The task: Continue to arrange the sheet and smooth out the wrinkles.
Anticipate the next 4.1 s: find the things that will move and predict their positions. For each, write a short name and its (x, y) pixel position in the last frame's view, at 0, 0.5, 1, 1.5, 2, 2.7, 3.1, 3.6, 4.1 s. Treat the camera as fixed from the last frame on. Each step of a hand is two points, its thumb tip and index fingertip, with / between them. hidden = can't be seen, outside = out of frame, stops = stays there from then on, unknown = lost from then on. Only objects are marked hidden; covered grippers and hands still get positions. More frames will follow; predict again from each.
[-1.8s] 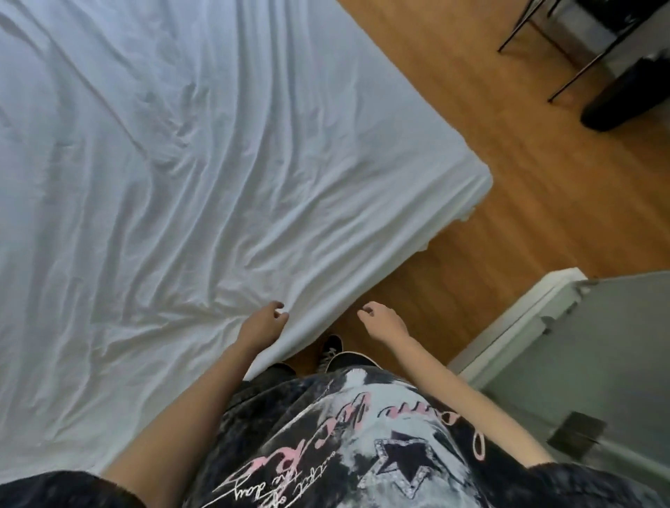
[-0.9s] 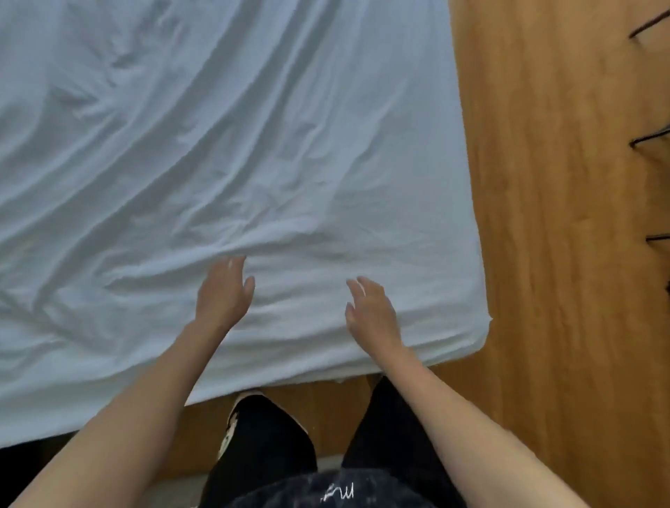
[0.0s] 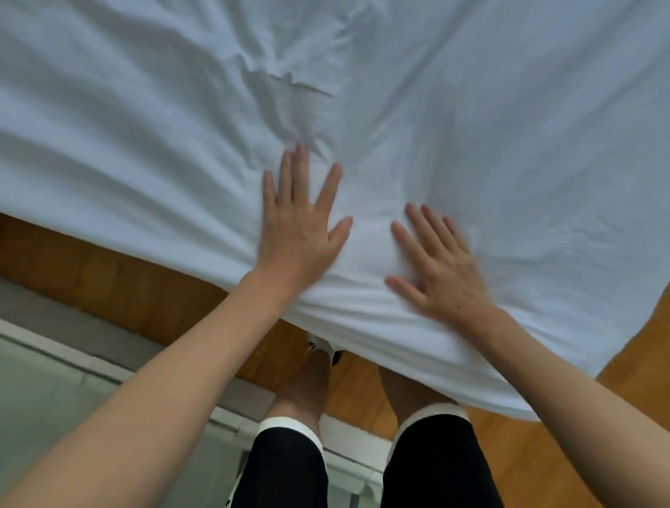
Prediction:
white bed sheet: (356, 147) (420, 181) (421, 216) (436, 221) (439, 225) (435, 247) (443, 250) (447, 212) (465, 183)
left hand: (346, 215)/(332, 162) (358, 270)/(338, 239) (353, 331)/(308, 319) (367, 323)/(355, 315) (377, 337)/(361, 322) (441, 367)/(470, 355) (437, 403)/(437, 391) (540, 350)/(524, 314) (491, 305)/(441, 257)
right hand: (388, 269)/(397, 220) (439, 324)/(451, 276) (437, 359)/(435, 334) (462, 365)/(462, 362) (484, 396)/(476, 378) (498, 395)/(499, 389) (495, 440)/(501, 396) (521, 351)/(539, 310) (554, 298)/(564, 269)

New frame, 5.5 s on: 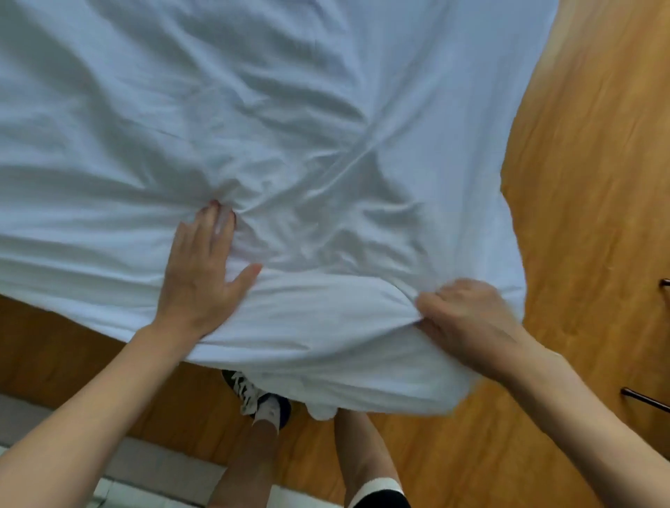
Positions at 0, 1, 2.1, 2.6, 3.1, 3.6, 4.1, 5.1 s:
white bed sheet: (272, 173) (300, 195) (290, 222) (286, 234) (292, 241) (282, 229) (291, 229) outside
left hand: (257, 258)/(232, 212) (331, 395)/(351, 351) (346, 339)/(354, 300) (330, 396)/(321, 378) (339, 396)/(348, 357) (258, 369)/(246, 345) (329, 279)/(316, 237) outside
right hand: (406, 307)/(431, 316) (406, 390)/(426, 361) (366, 363)/(370, 327) (369, 405)/(350, 407) (413, 387)/(380, 362) (444, 413)/(474, 406) (376, 306)/(402, 279) outside

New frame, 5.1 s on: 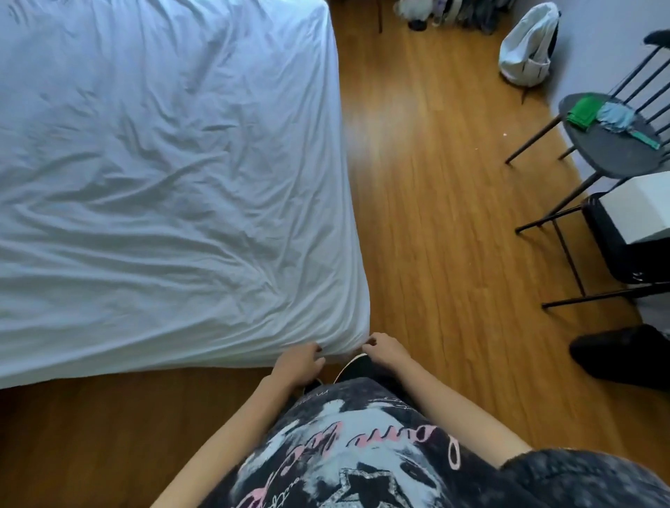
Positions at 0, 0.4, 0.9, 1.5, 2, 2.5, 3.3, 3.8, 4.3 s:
left hand: (324, 358)/(320, 350) (384, 327)/(379, 320) (479, 231)/(469, 230) (457, 108)/(450, 113) (430, 25)/(424, 31) outside outside outside outside
right hand: (365, 347)/(366, 351) (429, 316)/(427, 310) (508, 228)/(502, 228) (477, 99)/(473, 106) (456, 29)/(451, 39) outside outside outside outside

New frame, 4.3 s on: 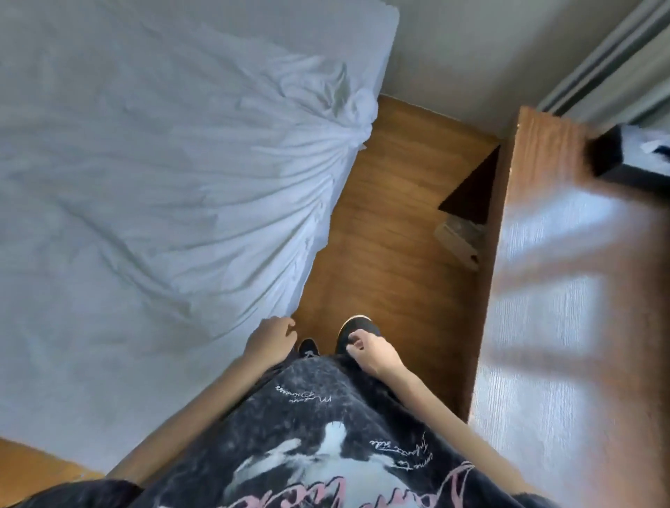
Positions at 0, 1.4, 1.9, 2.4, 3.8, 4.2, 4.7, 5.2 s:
white bed sheet: (147, 209) (195, 231) (221, 192) (209, 198) (196, 230) (179, 253) (167, 258) (169, 251)
left hand: (292, 329)/(293, 322) (181, 293)/(171, 311) (235, 229)/(222, 244) (209, 222)/(222, 231) (168, 256)/(161, 269) (155, 285)/(148, 302) (121, 308)/(119, 324) (167, 275)/(170, 280)
right hand: (349, 345)/(350, 338) (222, 254)/(206, 251) (261, 196)/(241, 191) (246, 204)/(236, 197) (206, 221)/(188, 219) (185, 250)/(169, 248) (190, 247)/(173, 245) (182, 241)/(181, 239)

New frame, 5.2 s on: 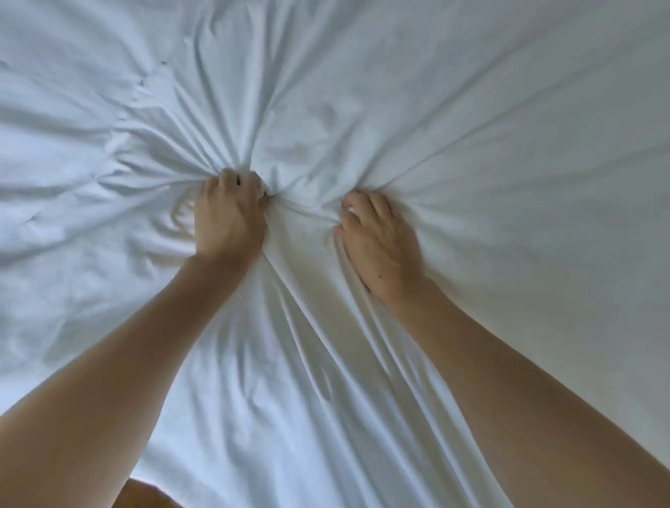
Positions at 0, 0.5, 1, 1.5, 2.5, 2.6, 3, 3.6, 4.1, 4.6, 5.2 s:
white bed sheet: (314, 199) (346, 194) (394, 271) (495, 336) outside outside outside outside outside outside outside
left hand: (258, 192)/(246, 197) (308, 232)/(295, 233) (424, 439)/(374, 381) (467, 471)/(452, 485) outside outside outside outside outside outside outside
right hand: (343, 226)/(351, 221) (360, 244)/(372, 241) (461, 413)/(482, 360) (558, 499)/(581, 506) outside outside outside outside outside outside outside

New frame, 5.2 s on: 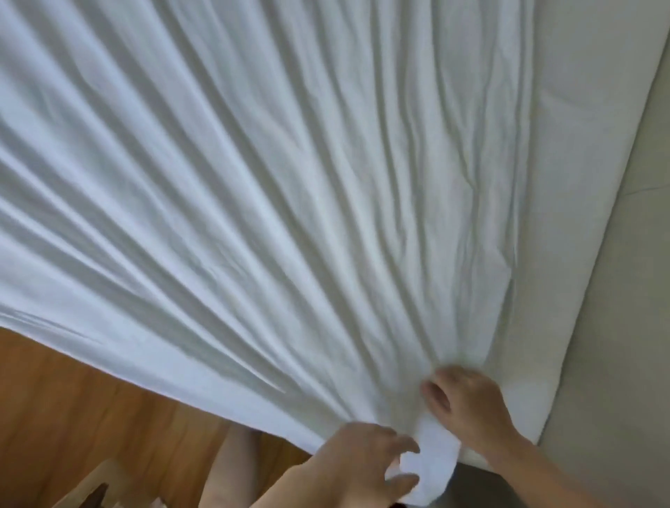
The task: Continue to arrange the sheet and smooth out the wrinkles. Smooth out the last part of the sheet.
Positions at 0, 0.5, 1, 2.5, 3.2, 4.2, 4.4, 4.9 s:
white bed sheet: (272, 199) (285, 168) (363, 56) outside outside outside outside outside
left hand: (405, 476)/(412, 452) (349, 188)/(343, 149) (483, 170)/(446, 123) (450, 43)/(431, 17) outside outside outside outside
right hand: (427, 377)/(441, 390) (497, 139)/(542, 124) (502, 16)/(512, 45) (517, 41)/(519, 34) outside outside outside (536, 23)/(544, 12)

